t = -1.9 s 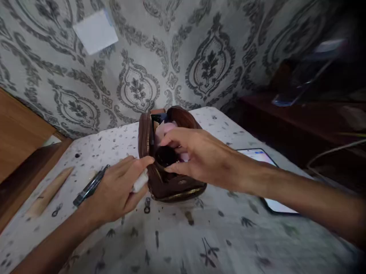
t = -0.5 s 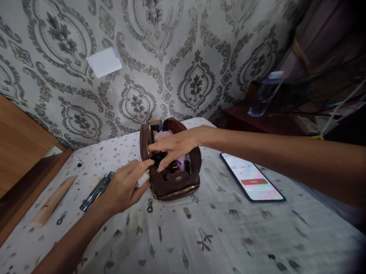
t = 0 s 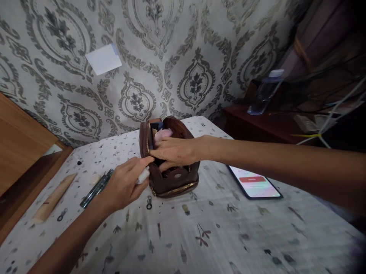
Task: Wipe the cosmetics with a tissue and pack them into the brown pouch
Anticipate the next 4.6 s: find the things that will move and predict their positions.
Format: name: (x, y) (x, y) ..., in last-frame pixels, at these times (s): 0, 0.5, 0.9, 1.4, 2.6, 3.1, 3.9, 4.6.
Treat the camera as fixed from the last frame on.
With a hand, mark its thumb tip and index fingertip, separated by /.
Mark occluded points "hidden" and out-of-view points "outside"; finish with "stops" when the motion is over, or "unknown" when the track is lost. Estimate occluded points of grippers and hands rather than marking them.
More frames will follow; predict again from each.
dark round jar: (160, 161) (160, 162) (160, 162) (161, 163) (158, 156) (159, 147) (160, 160) (162, 159)
right hand: (158, 170)/(153, 160) (155, 170)/(155, 162) (155, 171)/(154, 161) (159, 172)/(158, 166) (160, 172)/(152, 164) (160, 155)/(156, 146) (162, 171)/(158, 163) (165, 169)/(166, 167)

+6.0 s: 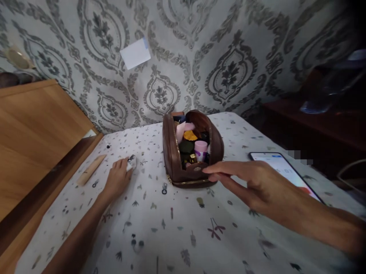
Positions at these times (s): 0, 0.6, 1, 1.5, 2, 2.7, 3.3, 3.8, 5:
white tissue: (131, 162) (96, 158) (114, 160) (102, 163) (157, 202) (154, 220) (152, 227) (159, 208) (163, 154)
small cream jar with gold lid: hidden hidden hidden (111, 161) (163, 205) (160, 206) (164, 214) (171, 210) (185, 149)
left hand: (130, 167)/(129, 158) (101, 159)/(103, 152) (119, 161)/(124, 157) (113, 164)/(115, 156) (159, 211)/(166, 191) (158, 213)/(166, 193) (155, 201)/(163, 197) (161, 202)/(170, 197) (163, 157)/(175, 148)
right hand: (213, 172)/(200, 173) (170, 201)/(163, 207) (156, 219)/(149, 226) (147, 215)/(147, 205) (162, 211)/(166, 202) (159, 215)/(162, 199) (161, 217)/(159, 203) (166, 220)/(169, 209) (187, 154)/(184, 147)

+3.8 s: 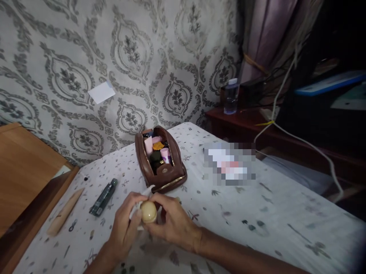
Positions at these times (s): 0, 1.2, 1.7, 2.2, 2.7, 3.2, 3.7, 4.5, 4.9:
white tissue: (138, 215) (135, 166) hidden hidden hidden hidden hidden hidden hidden
small cream jar with gold lid: (148, 212) (158, 160) (157, 163) (157, 162) (157, 161) (157, 160) (159, 166) (157, 164) (158, 163)
left hand: (139, 208)/(147, 201) (136, 169)/(143, 158) (136, 170)/(144, 159) (137, 169)/(144, 159) (137, 169)/(144, 159) (137, 168)/(144, 159) (135, 172)/(144, 158) (131, 174)/(136, 160) (104, 187)/(101, 186)
right hand: (146, 224)/(148, 213) (155, 161)/(151, 156) (154, 161)/(154, 162) (155, 161)/(152, 158) (150, 162)/(150, 160) (148, 157)/(152, 155) (154, 164)/(152, 163) (158, 160)/(158, 161) (158, 167)/(162, 173)

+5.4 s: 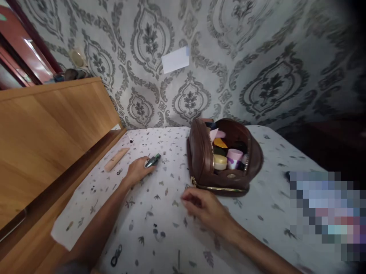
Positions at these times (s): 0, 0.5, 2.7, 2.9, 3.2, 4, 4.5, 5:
white tissue: hidden hidden (148, 162) (150, 165) (155, 169) (167, 180) (158, 174) (151, 169)
dark green bottle: (150, 162) (155, 166) (158, 171) (161, 169) (160, 167) (147, 180) (151, 182) (150, 181)
left hand: (153, 166)/(150, 161) (156, 163)/(155, 159) (147, 146)/(157, 153) unknown
right hand: (181, 201)/(181, 204) (156, 164)/(155, 162) (163, 165)/(155, 172) (164, 161)/(157, 167) (165, 163)/(155, 165) (161, 186)/(166, 186) (163, 191)/(162, 183) (160, 189)/(163, 185)

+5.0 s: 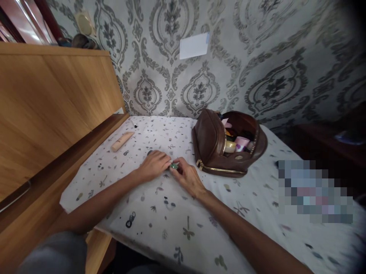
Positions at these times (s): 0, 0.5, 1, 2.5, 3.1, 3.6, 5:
white tissue: (162, 151) (155, 147) hidden (228, 116) (229, 113) hidden (233, 112)
dark green bottle: (163, 161) (165, 159) (169, 160) (296, 111) (257, 117) (230, 123) (227, 123)
left hand: (171, 162)/(169, 163) (155, 145)/(154, 152) (172, 153)/(169, 158) (234, 120)/(228, 117) (229, 109)/(228, 114) (225, 110)/(224, 111) (232, 117)/(227, 117)
right hand: (172, 168)/(173, 165) (173, 169)/(173, 165) (176, 161)/(176, 169) (331, 104)/(311, 102) (268, 112)/(257, 110) (229, 119)/(229, 115) (247, 118)/(241, 126)

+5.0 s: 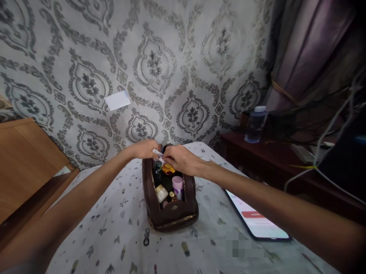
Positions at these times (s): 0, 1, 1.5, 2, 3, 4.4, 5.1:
white tissue: (157, 153) (146, 155) (133, 160) (100, 200) hidden (123, 234) hidden
tiny clear bottle with black cap: (82, 186) (82, 186) (82, 186) (82, 186) hidden (141, 238) (145, 242)
left hand: (157, 158)/(156, 158) (148, 156)/(149, 158) (137, 161)/(139, 162) (100, 200)/(105, 197) (82, 189)/(84, 187) (120, 232)/(121, 233) (121, 250)/(124, 247)
right hand: (166, 159)/(167, 166) (165, 161)/(162, 161) (161, 160)/(162, 160) (158, 156)/(156, 156) (124, 253)/(115, 254) (126, 261)/(126, 223) (127, 258)/(131, 260)

